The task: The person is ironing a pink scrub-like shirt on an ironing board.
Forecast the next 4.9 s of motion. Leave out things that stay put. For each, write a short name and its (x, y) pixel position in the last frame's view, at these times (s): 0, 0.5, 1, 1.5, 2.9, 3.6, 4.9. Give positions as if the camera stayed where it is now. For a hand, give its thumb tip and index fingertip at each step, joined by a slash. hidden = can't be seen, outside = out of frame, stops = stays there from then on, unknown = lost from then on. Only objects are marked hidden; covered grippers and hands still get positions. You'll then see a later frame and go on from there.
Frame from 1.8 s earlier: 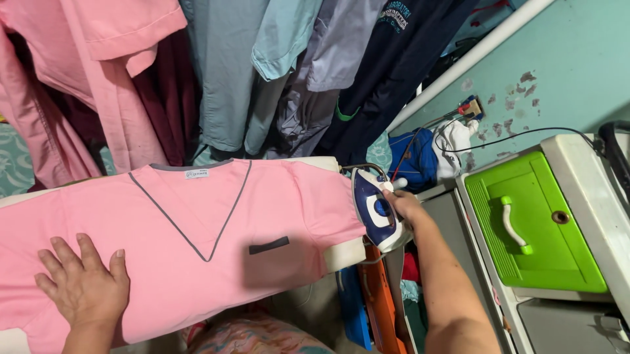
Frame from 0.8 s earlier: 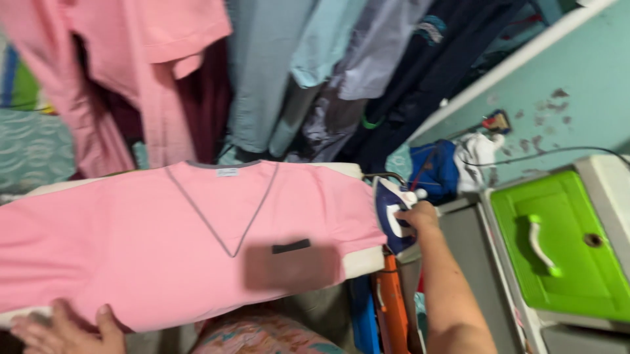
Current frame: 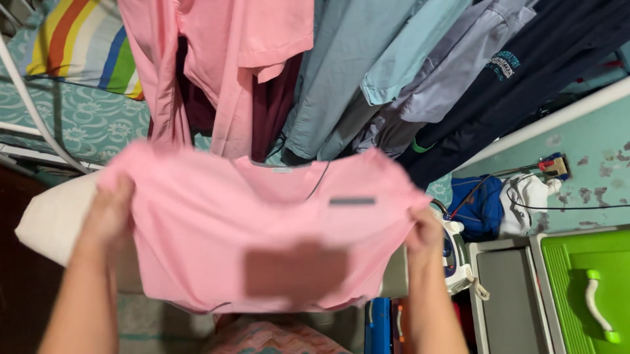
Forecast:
pink scrub shirt with gray trim: (264, 231) (267, 224) (263, 228) (260, 231) (247, 227) stops
blue and white steam iron: (450, 254) (450, 254) (450, 254) (450, 254) (362, 281) (356, 246) (327, 204)
left hand: (130, 177)/(140, 177) (165, 151)/(171, 164) (162, 164)/(147, 164) (144, 260)/(136, 266) (170, 210)/(153, 196) (169, 213)/(150, 199) (171, 216)/(149, 198)
right hand: (412, 211)/(401, 188) (371, 173)/(371, 177) (375, 175)/(376, 181) (374, 282)/(378, 284) (369, 267)/(369, 275) (367, 220)/(366, 239) (334, 183)/(334, 197)

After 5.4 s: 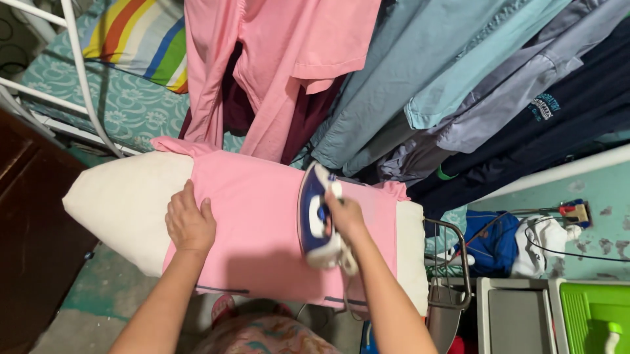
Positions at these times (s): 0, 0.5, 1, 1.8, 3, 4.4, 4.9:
blue and white steam iron: (320, 216) (286, 238) (264, 229) (228, 198) (207, 270) (326, 206) (237, 188)
left hand: (208, 202)/(189, 182) (201, 158)/(186, 152) (205, 157)/(192, 151) (194, 223)/(187, 222) (137, 270)/(124, 267) (175, 250)/(165, 249) (181, 248)/(174, 252)
right hand: (328, 193)/(326, 211) (288, 211)/(290, 226) (259, 206)/(263, 224) (215, 172)/(226, 191) (182, 278)/(208, 267) (324, 197)/(330, 197) (217, 175)/(239, 175)

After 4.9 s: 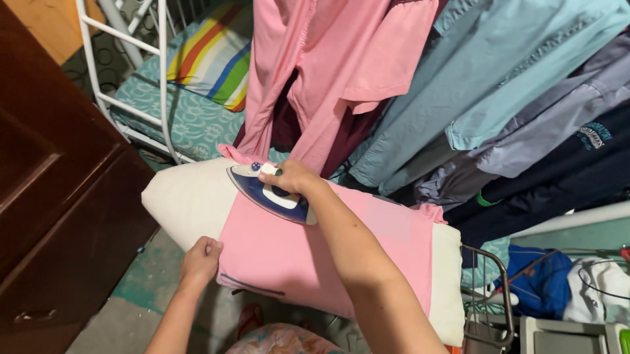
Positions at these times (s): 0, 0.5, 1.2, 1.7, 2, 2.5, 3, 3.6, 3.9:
blue and white steam iron: (276, 193) (265, 236) (331, 258) (420, 282) (424, 260) (318, 209) (251, 233) (421, 270) (435, 287)
left hand: (220, 245)/(213, 247) (217, 258)/(215, 261) (249, 235)/(234, 210) (257, 243)/(240, 214) (253, 246)/(232, 217) (220, 249)/(204, 226) (182, 245)/(166, 236) (275, 239)/(255, 210) (274, 241)/(254, 210)
right hand: (260, 178)/(279, 181) (251, 237)/(271, 226) (324, 248)/(340, 253) (431, 258)/(443, 270) (430, 242)/(433, 258) (307, 194)/(317, 197) (227, 235)/(250, 230) (424, 244)/(436, 260) (444, 265)/(456, 278)

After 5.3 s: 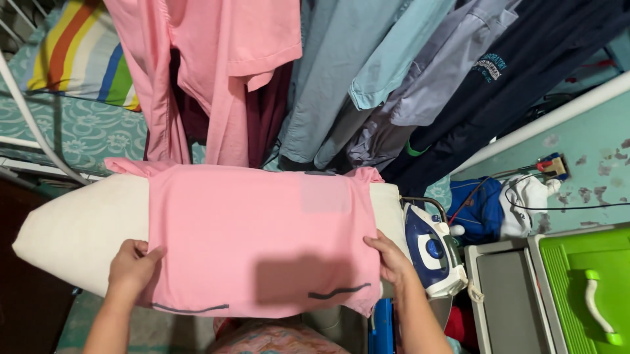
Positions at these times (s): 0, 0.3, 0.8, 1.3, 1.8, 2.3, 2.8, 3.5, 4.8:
pink scrub shirt with gray trim: (261, 241) (264, 235) (271, 239) (268, 235) (262, 233) (255, 230) stops
blue and white steam iron: (433, 250) (433, 250) (433, 250) (433, 250) (433, 250) (433, 250) (433, 250) (387, 273) (332, 218)
left hand: (163, 249)/(147, 253) (154, 223)/(164, 223) (176, 169)/(166, 168) (171, 175)/(158, 163) (157, 215)/(148, 202) (180, 212)/(170, 189) (236, 247)/(219, 214) (248, 256)/(232, 223) (247, 256)/(231, 223)
right hand: (367, 237)/(358, 231) (380, 216)/(361, 221) (370, 179)/(367, 185) (372, 190)/(379, 197) (375, 237)/(378, 232) (310, 233)/(314, 214) (386, 231)/(405, 214) (391, 263)/(403, 269) (337, 194)/(338, 211)

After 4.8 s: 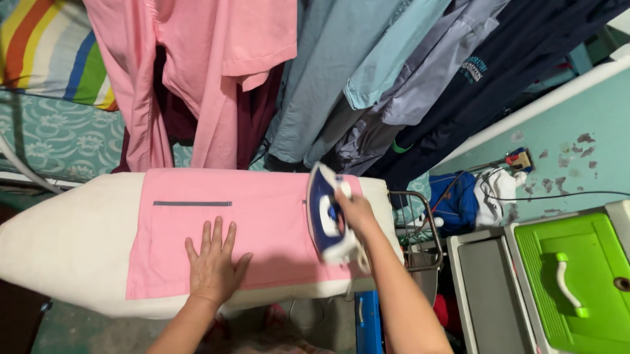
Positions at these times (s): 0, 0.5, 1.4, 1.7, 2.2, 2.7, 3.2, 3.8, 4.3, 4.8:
blue and white steam iron: (332, 214) (312, 280) (272, 272) (262, 226) (250, 259) (224, 232) (198, 222) (189, 261) (200, 290) (188, 276)
left hand: (250, 256)/(232, 222) (251, 258)/(232, 222) (154, 211)/(134, 196) (158, 209)/(142, 198) (160, 209)/(152, 200) (163, 209)/(154, 201) (170, 240)/(160, 233) (157, 281)/(148, 276) (116, 303)/(105, 299) (94, 270)/(77, 269)
right hand: (337, 191)/(337, 207) (312, 261)/(313, 270) (267, 250)/(270, 263) (259, 200)/(259, 216) (245, 247)/(253, 256) (215, 212)/(222, 228) (184, 195)/(192, 212) (169, 246)/(186, 256) (172, 294)/(196, 286) (157, 284)/(185, 269)

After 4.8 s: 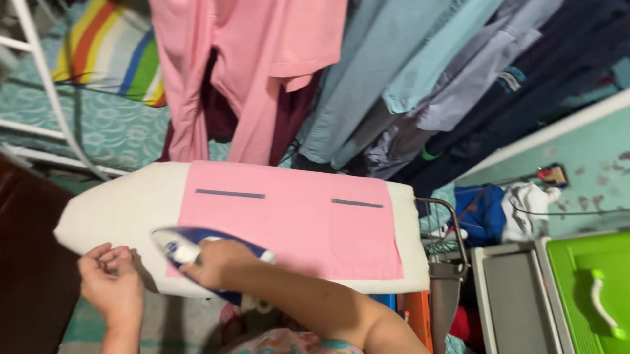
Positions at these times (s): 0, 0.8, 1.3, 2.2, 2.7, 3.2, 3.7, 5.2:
pink scrub shirt with gray trim: (290, 221) (290, 221) (290, 221) (290, 221) (290, 221) (290, 221) (290, 221) (280, 246)
blue and white steam iron: (212, 264) (396, 248) (281, 252) (328, 201) (396, 238) (448, 244) (445, 245) (452, 248)
left hand: (127, 251)/(112, 249) (173, 255)/(160, 243) (172, 272)/(164, 272) (226, 247)/(201, 223) (231, 250)/(206, 225) (230, 249)/(205, 226) (228, 245)/(199, 221) (140, 310)/(140, 303)
right hand: (184, 268)/(209, 257) (401, 226)/(401, 237) (279, 267)/(286, 256) (319, 179)/(332, 187) (397, 213)/(403, 228) (446, 220)/(459, 239) (458, 217)/(457, 237) (405, 323)/(404, 312)

